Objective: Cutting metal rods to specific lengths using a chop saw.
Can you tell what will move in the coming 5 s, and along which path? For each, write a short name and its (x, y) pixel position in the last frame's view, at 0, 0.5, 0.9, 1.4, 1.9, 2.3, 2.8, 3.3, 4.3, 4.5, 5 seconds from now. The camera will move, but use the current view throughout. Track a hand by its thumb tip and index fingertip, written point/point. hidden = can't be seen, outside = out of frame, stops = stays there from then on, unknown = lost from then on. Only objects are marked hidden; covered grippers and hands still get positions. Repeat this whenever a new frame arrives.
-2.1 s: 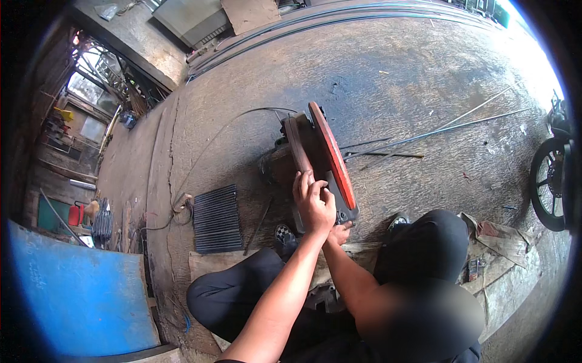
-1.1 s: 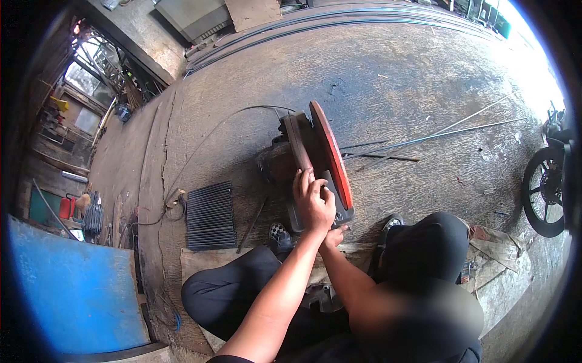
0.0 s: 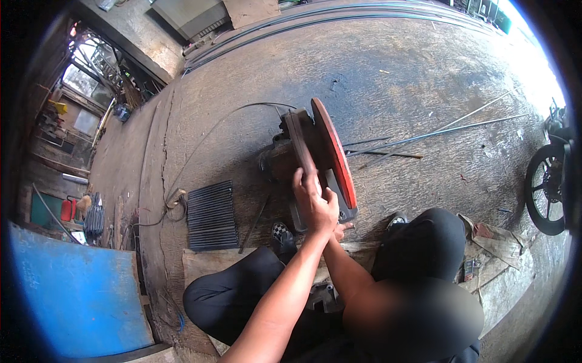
chop saw with red blade guard: (311, 152) (307, 148) (302, 133) (304, 128) (296, 132) (304, 129) (303, 131) (307, 138) (313, 147) stops
left hand: (327, 188)/(312, 174) (321, 174)/(318, 178) (303, 131)/(299, 135) (303, 121)/(297, 122) (300, 122)/(295, 121) (308, 129)/(300, 130) (306, 137)/(301, 138) (312, 153)/(296, 150) (327, 191)/(303, 176) (328, 193)/(306, 177) (329, 196)/(306, 179)
right hand: (350, 224)/(328, 225) (354, 222)/(333, 221) (352, 224)/(330, 231) (353, 222)/(335, 229) (358, 210)/(352, 221) (336, 115)/(341, 110) (326, 134)/(336, 111) (332, 150)/(341, 127) (341, 175)/(352, 154) (342, 177)/(351, 156) (342, 181)/(353, 160)

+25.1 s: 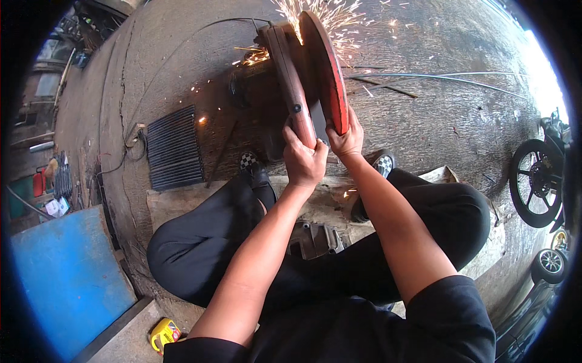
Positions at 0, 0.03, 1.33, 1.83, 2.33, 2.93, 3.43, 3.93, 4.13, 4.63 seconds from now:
chop saw with red blade guard: (299, 74) (299, 75) (299, 74) (300, 75) (300, 75) (301, 75) (298, 78) (292, 40) (292, 24) (283, 40)
left hand: (317, 140)/(291, 115) (317, 141)/(291, 116) (316, 141)/(292, 116) (316, 140)/(291, 115) (318, 141)/(295, 117) (317, 141)/(293, 115) (317, 145)/(293, 123) (286, 58)/(273, 34) (270, 24)/(263, 3) (259, 111)/(252, 116)
right hand: (328, 124)/(342, 101) (328, 124)/(342, 100) (328, 124)/(341, 101) (329, 123)/(341, 101) (328, 123)/(340, 102) (330, 124)/(341, 101) (329, 129)/(338, 108) (350, 55)/(356, 52) (354, 128)/(345, 129) (329, 160)/(314, 159)

